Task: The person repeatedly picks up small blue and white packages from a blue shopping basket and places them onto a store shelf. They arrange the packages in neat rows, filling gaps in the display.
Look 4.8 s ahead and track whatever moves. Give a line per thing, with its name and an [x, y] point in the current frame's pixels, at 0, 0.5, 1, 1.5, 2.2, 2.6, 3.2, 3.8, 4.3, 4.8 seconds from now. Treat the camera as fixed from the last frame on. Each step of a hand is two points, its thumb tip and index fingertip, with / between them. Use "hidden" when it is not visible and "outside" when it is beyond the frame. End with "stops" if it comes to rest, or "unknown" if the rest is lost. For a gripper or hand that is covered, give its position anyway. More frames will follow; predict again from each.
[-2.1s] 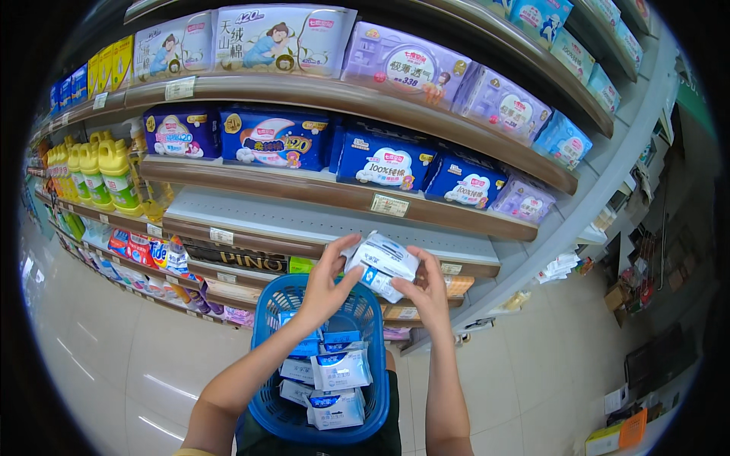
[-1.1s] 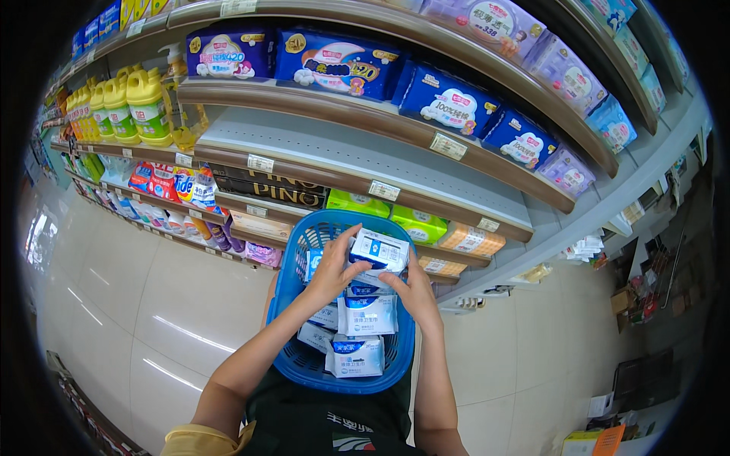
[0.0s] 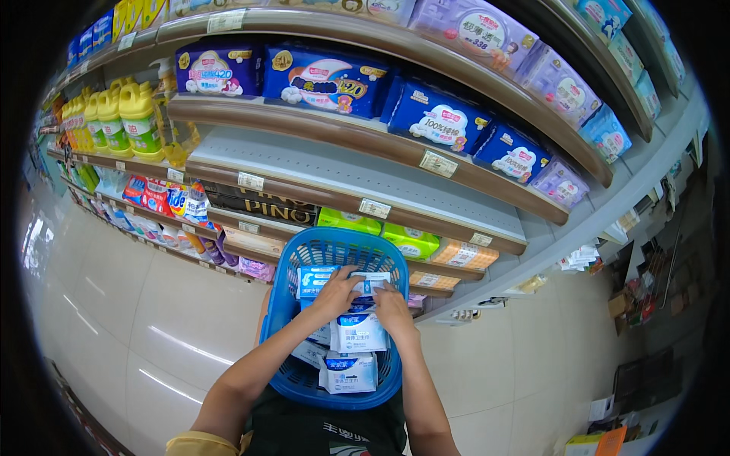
white and blue sanitary pad pack: hidden hidden hidden hidden [369, 186] [380, 253] [379, 283] [374, 279] [375, 288] [377, 288]
left hand: [359, 293]/[364, 279] [385, 244]/[381, 243] [382, 153]/[379, 135] [374, 156]/[370, 137] [353, 209]/[343, 166] [361, 278]/[346, 234] [375, 312]/[350, 258] [353, 296]/[345, 270] [363, 302]/[360, 270] [362, 307]/[367, 283]
right hand: [379, 299]/[376, 292] [398, 254]/[396, 260] [405, 159]/[409, 150] [404, 163]/[413, 151] [377, 208]/[404, 176] [375, 284]/[412, 243] [387, 293]/[410, 273] [387, 298]/[405, 273] [386, 306]/[395, 283] [381, 308]/[379, 294]

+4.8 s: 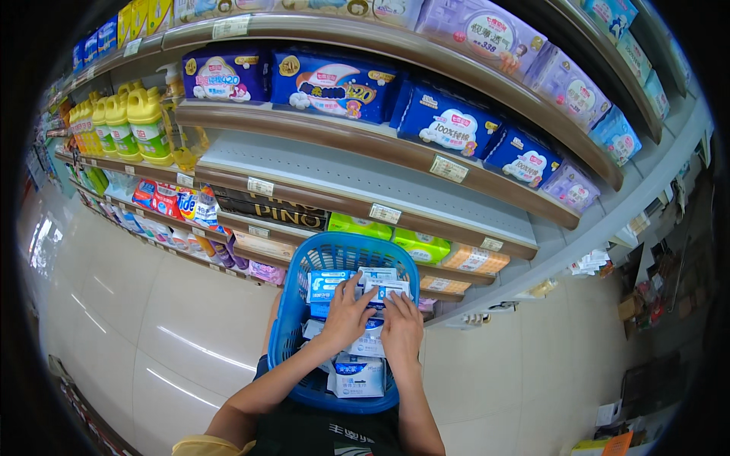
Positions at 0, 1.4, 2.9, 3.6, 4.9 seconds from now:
bright blue sanitary pad pack: [325, 286] [325, 286] [325, 286] [339, 288] [378, 294]
left hand: [371, 312]/[376, 288] [355, 388]/[352, 382] [328, 344]/[326, 339] [329, 304]/[334, 269] [345, 290]/[348, 277]
right hand: [390, 312]/[388, 299] [332, 388]/[345, 392] [334, 348]/[337, 350] [330, 341]/[327, 329] [389, 309]/[393, 289]

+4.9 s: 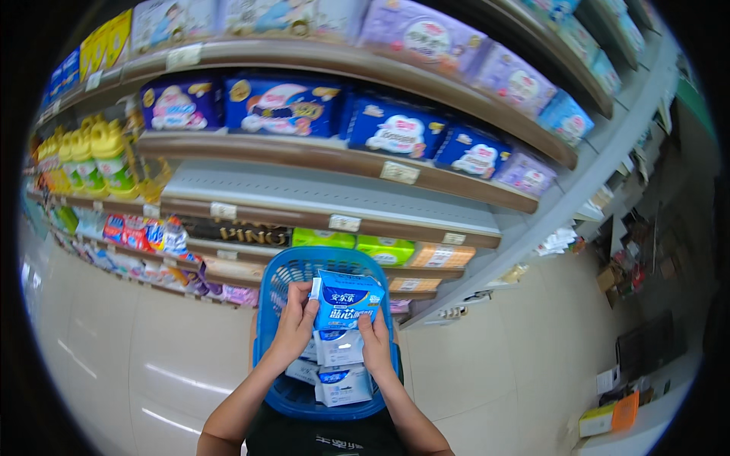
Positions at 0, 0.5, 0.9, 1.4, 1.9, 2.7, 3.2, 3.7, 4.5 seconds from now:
bright blue sanitary pad pack: [348, 301] [438, 251] [454, 214] [457, 213] [458, 212] [465, 208] stops
bright blue sanitary pad pack: hidden [322, 301] [322, 301] [322, 301] [322, 301] [322, 301] [315, 295] [318, 296] [307, 287]
left hand: [316, 301]/[317, 289] [404, 253]/[412, 232] [423, 226]/[430, 201] [433, 223]/[437, 198] [442, 223]/[436, 214] [314, 281]/[313, 280] [306, 299]/[306, 284] [313, 297]/[310, 284] [311, 300]/[299, 265]
right hand: [361, 314]/[363, 295] [440, 271]/[452, 258] [458, 230]/[469, 220] [465, 223]/[477, 212] [461, 223]/[477, 213] [391, 306]/[382, 312] [309, 315]/[300, 300] [306, 318]/[305, 295] [322, 297]/[328, 282]

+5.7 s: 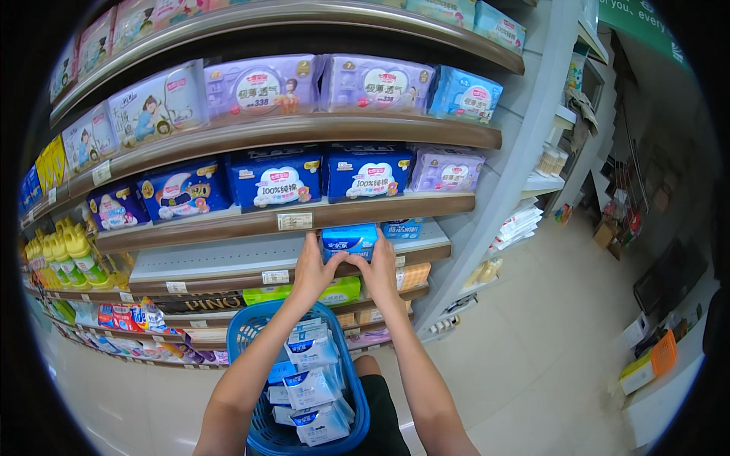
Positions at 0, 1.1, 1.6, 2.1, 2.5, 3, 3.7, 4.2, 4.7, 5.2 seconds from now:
bright blue sanitary pad pack: [349, 242] [389, 233] stops
bright blue sanitary pad pack: [281, 373] [281, 373] [281, 373] [281, 373] [287, 374] [294, 376] [269, 363] [294, 325] [349, 284] [344, 254]
left hand: [344, 254]/[320, 228] [379, 244]/[371, 221] [323, 307]/[325, 304] [279, 366]/[280, 354] [299, 375]/[295, 363] [299, 378]/[295, 357] [267, 357]/[265, 340] [281, 320]/[263, 300] [343, 310]/[313, 265] [342, 275]/[312, 238]
right hand: [348, 257]/[375, 226] [388, 234]/[416, 212] [343, 318]/[343, 306] [280, 365]/[275, 361] [291, 375]/[283, 360] [295, 373]/[285, 356] [278, 351]/[287, 331] [300, 334]/[324, 302] [355, 298]/[379, 268] [362, 266]/[373, 244]

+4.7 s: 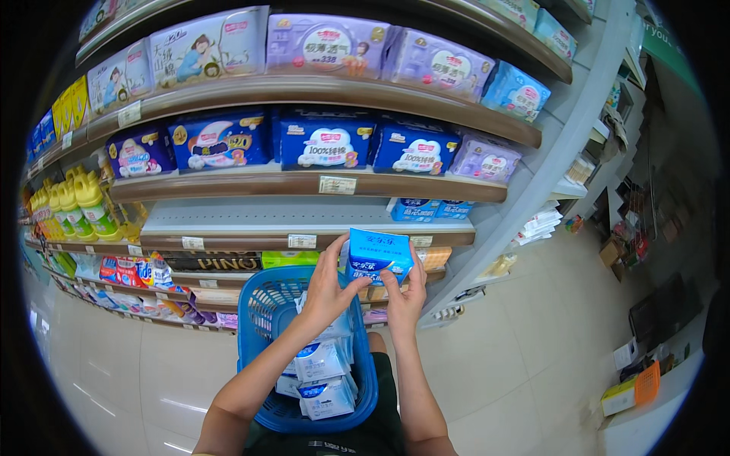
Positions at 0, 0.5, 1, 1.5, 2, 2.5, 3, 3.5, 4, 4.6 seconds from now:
bright blue sanitary pad pack: [379, 256] [376, 225] [368, 210] [377, 212] [381, 211] [377, 207] stops
white and blue sanitary pad pack: [321, 360] [321, 360] [321, 360] [321, 360] [321, 360] [321, 360] [320, 360] [324, 360] [318, 357] [292, 281]
left hand: [368, 282]/[345, 232] [369, 247]/[345, 206] [363, 220]/[337, 195] [368, 213]/[354, 195] [371, 215]/[355, 195] [322, 277]/[324, 279] [297, 372]/[290, 356] [308, 372]/[301, 358] [315, 371]/[296, 346] [287, 302]/[263, 268]
right hand: [382, 271]/[409, 245] [392, 241]/[405, 220] [402, 215]/[409, 196] [409, 217]/[417, 197] [407, 218]/[417, 196] [360, 311]/[361, 298] [344, 364]/[345, 358] [337, 367]/[349, 346] [332, 362]/[347, 338] [314, 302]/[333, 265]

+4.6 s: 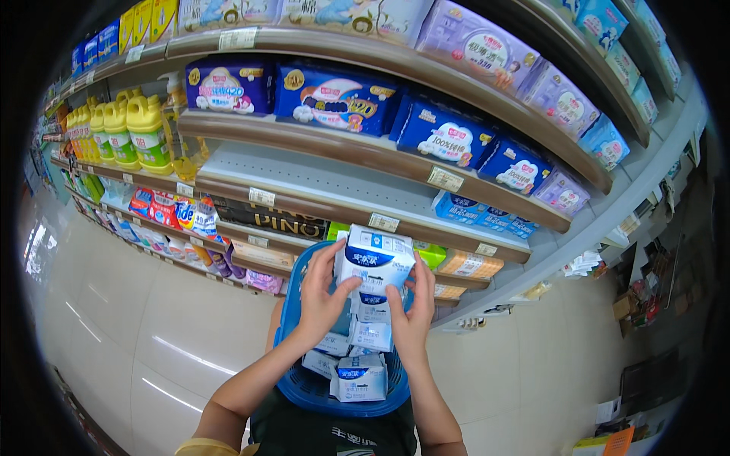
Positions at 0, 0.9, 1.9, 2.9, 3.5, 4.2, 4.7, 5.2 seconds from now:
white and blue sanitary pad pack: [375, 261] [384, 192] [399, 189] stops
white and blue sanitary pad pack: [360, 381] [360, 381] [360, 381] [358, 378] [361, 331] [352, 204] [338, 183] [345, 181]
left hand: [356, 280]/[340, 241] [360, 192]/[360, 167] [371, 216]/[376, 193] [346, 386]/[334, 362] [349, 354]/[329, 316] [334, 230]/[318, 192] [319, 201]/[311, 168] [333, 185]/[328, 158]
right hand: [388, 287]/[417, 254] [396, 209]/[414, 185] [406, 230]/[421, 208] [373, 384]/[387, 359] [375, 351]/[395, 325] [370, 235]/[385, 209] [356, 214]/[371, 184] [351, 205]/[366, 174]

